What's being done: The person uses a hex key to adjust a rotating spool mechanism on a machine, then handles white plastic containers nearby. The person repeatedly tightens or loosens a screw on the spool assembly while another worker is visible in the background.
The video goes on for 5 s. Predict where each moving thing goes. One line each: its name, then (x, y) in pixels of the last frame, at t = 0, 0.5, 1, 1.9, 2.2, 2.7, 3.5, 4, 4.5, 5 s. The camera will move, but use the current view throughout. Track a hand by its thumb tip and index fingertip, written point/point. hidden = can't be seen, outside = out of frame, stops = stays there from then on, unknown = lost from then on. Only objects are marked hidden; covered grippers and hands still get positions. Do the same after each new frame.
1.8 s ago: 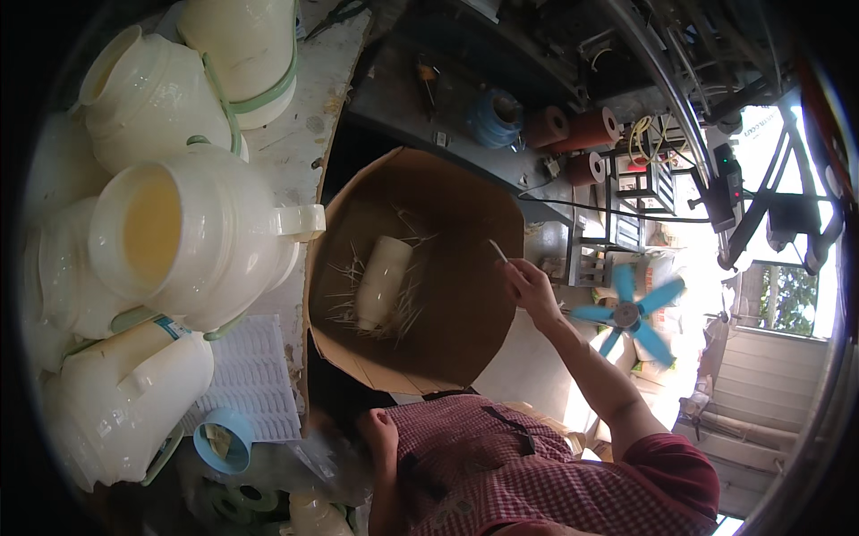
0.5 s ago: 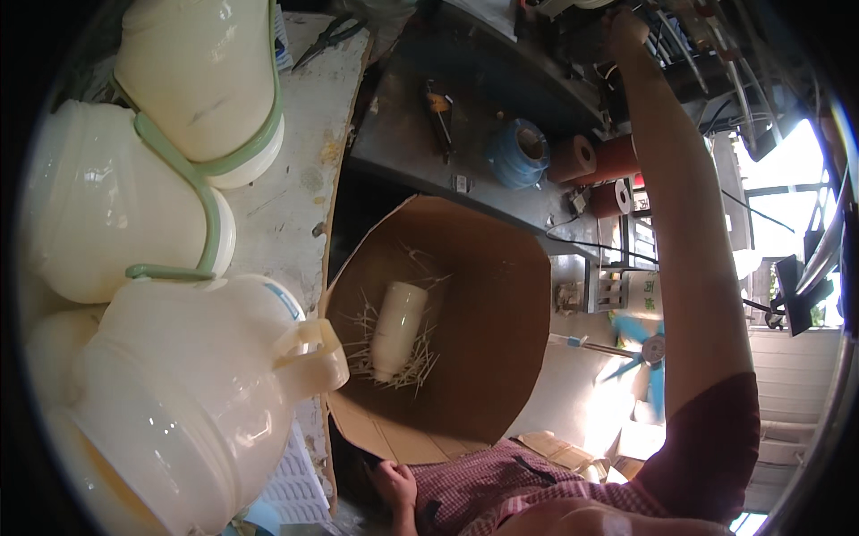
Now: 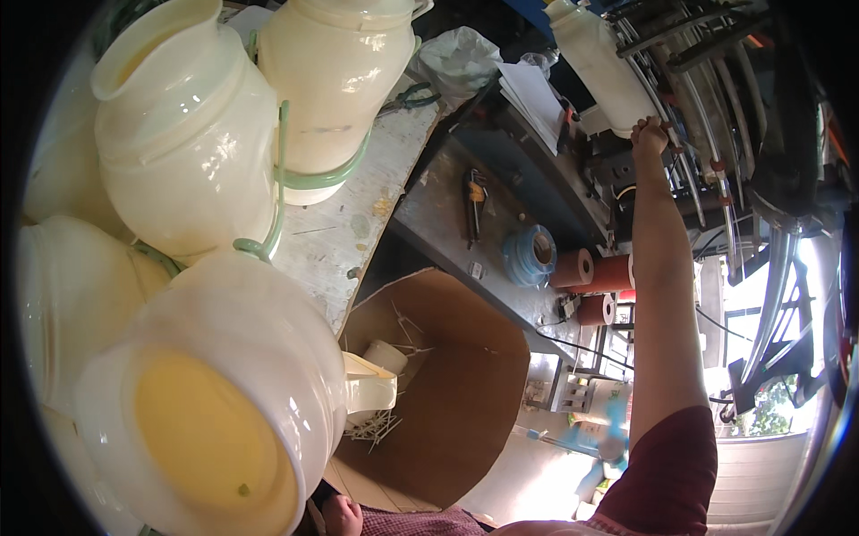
silver L-shaped hex key: hidden hidden hidden (643, 146) (579, 204) (540, 451) (661, 488) hidden hidden hidden
left hand: (355, 500)/(348, 501) (352, 500)/(346, 501) (349, 503)/(343, 504) (347, 509)/(342, 509) (346, 502)/(342, 498) (387, 501)/(381, 493) unknown
right hand: (645, 111)/(643, 109) (662, 118)/(656, 116) (658, 119)/(653, 119) (629, 139)/(613, 139) (554, 199)/(539, 209) (542, 480)/(531, 475) (646, 515)/(640, 506) unknown

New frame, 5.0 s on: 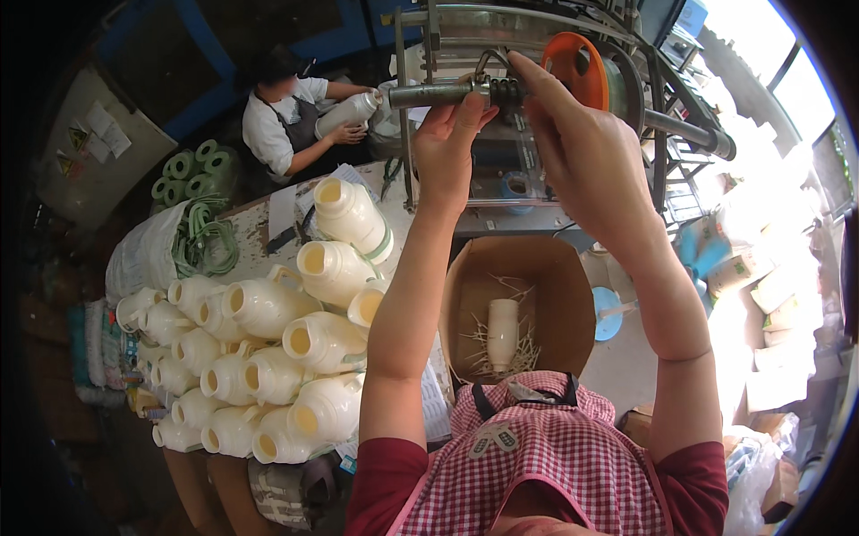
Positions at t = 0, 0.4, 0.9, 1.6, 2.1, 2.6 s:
silver L-shaped hex key: (505, 62) (506, 60) (511, 60) (515, 59) (501, 63) (468, 76)
right hand: (538, 109)/(518, 57) (538, 114)/(526, 67) (549, 103)/(517, 53) (549, 95)/(512, 49) (537, 94)/(513, 43) (534, 92)/(482, 52)

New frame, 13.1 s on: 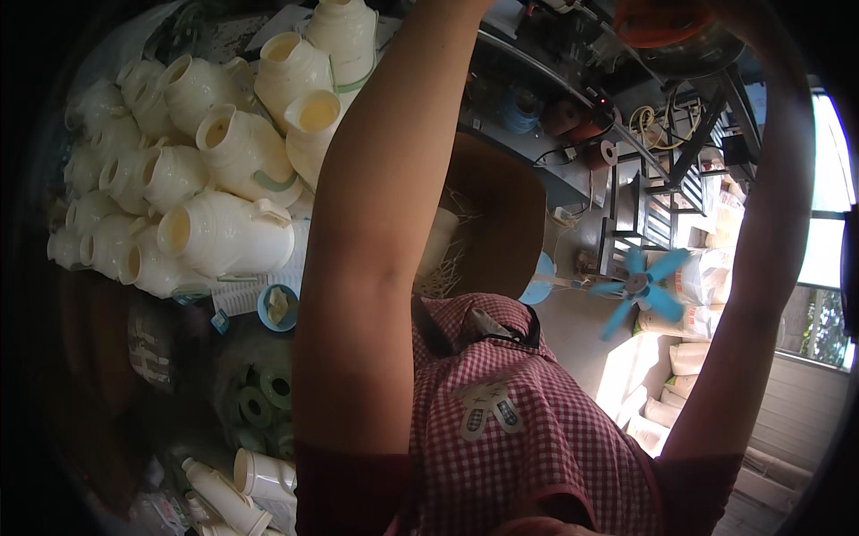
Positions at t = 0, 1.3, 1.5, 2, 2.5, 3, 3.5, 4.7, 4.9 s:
silver L-shaped hex key: hidden (735, 100) (727, 111) (719, 149) (699, 169) (698, 167) (737, 56) (724, 32) (724, 29)
film spool with orange and grey discs: (678, 29) (678, 29) (678, 29) (674, 9) (667, 5) outside (659, 8) stops
left hand: outside outside (643, 99)/(631, 90) (703, 53)/(668, 40) (703, 46)/(669, 31) (674, 5)/(665, 18) (669, 28)/(681, 24) (671, 29)/(683, 29) (670, 28)/(684, 32)
right hand: outside (729, 121)/(726, 95) (720, 132)/(710, 106) (713, 173)/(702, 151) (693, 191)/(684, 173) (696, 190)/(687, 169) (744, 81)/(735, 59) (724, 73)/(722, 70) (724, 71)/(725, 71)

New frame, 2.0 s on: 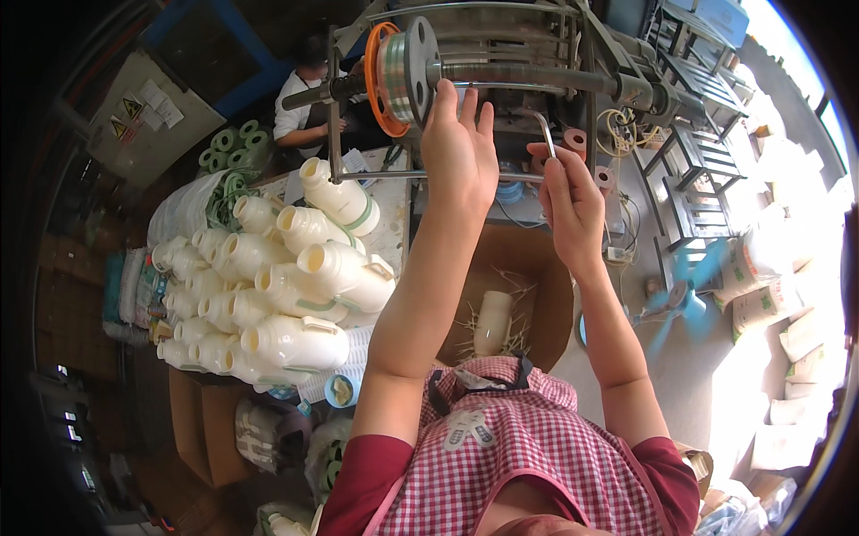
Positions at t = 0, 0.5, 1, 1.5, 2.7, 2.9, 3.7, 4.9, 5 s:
silver L-shaped hex key: (546, 131) (565, 160) (560, 161) (482, 38) (443, 41) (441, 40) (454, 39) (463, 32) (463, 32)
left hand: (444, 82)/(455, 83) (452, 69)/(454, 74) (432, 54)/(452, 61) (437, 80)/(455, 57) (444, 76)/(459, 59) (446, 73)/(463, 60) (438, 72)/(454, 57) (440, 79)/(451, 58) (441, 79)/(452, 58)
right hand: (552, 160)/(534, 148) (569, 186)/(553, 176) (569, 184)/(554, 171) (498, 53)/(492, 39) (473, 73)/(477, 69) (469, 74)/(480, 66) (493, 75)/(501, 63) (487, 36)/(478, 21) (488, 36)/(478, 21)

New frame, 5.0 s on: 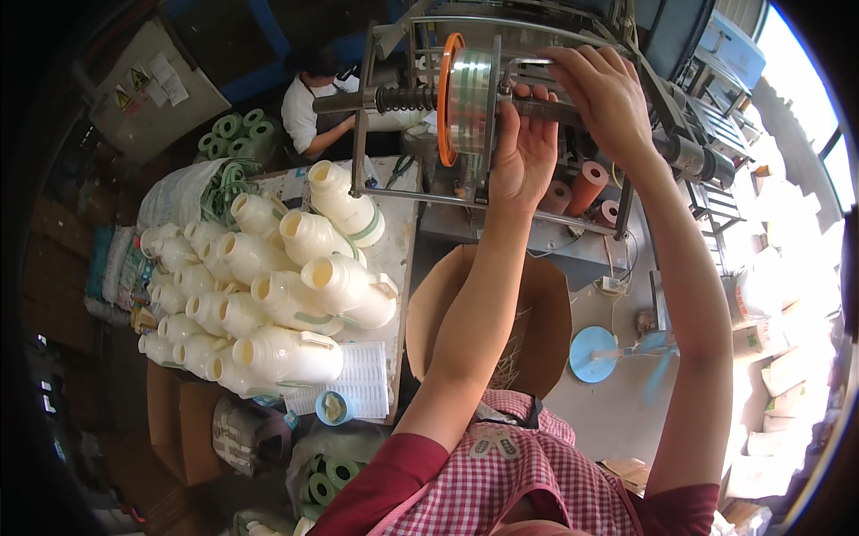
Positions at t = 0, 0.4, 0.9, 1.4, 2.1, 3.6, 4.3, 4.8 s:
film spool with orange and grey discs: (470, 102) (475, 100) (468, 105) (466, 106) (471, 115) (469, 121) (467, 103) (469, 103)
right hand: (558, 70)/(550, 51) (566, 68)/(558, 50) (565, 63)/(562, 51) (570, 63)/(564, 43) (582, 62)/(572, 35) (582, 54)/(579, 38) (560, 47)/(562, 23) (564, 55)/(576, 36)

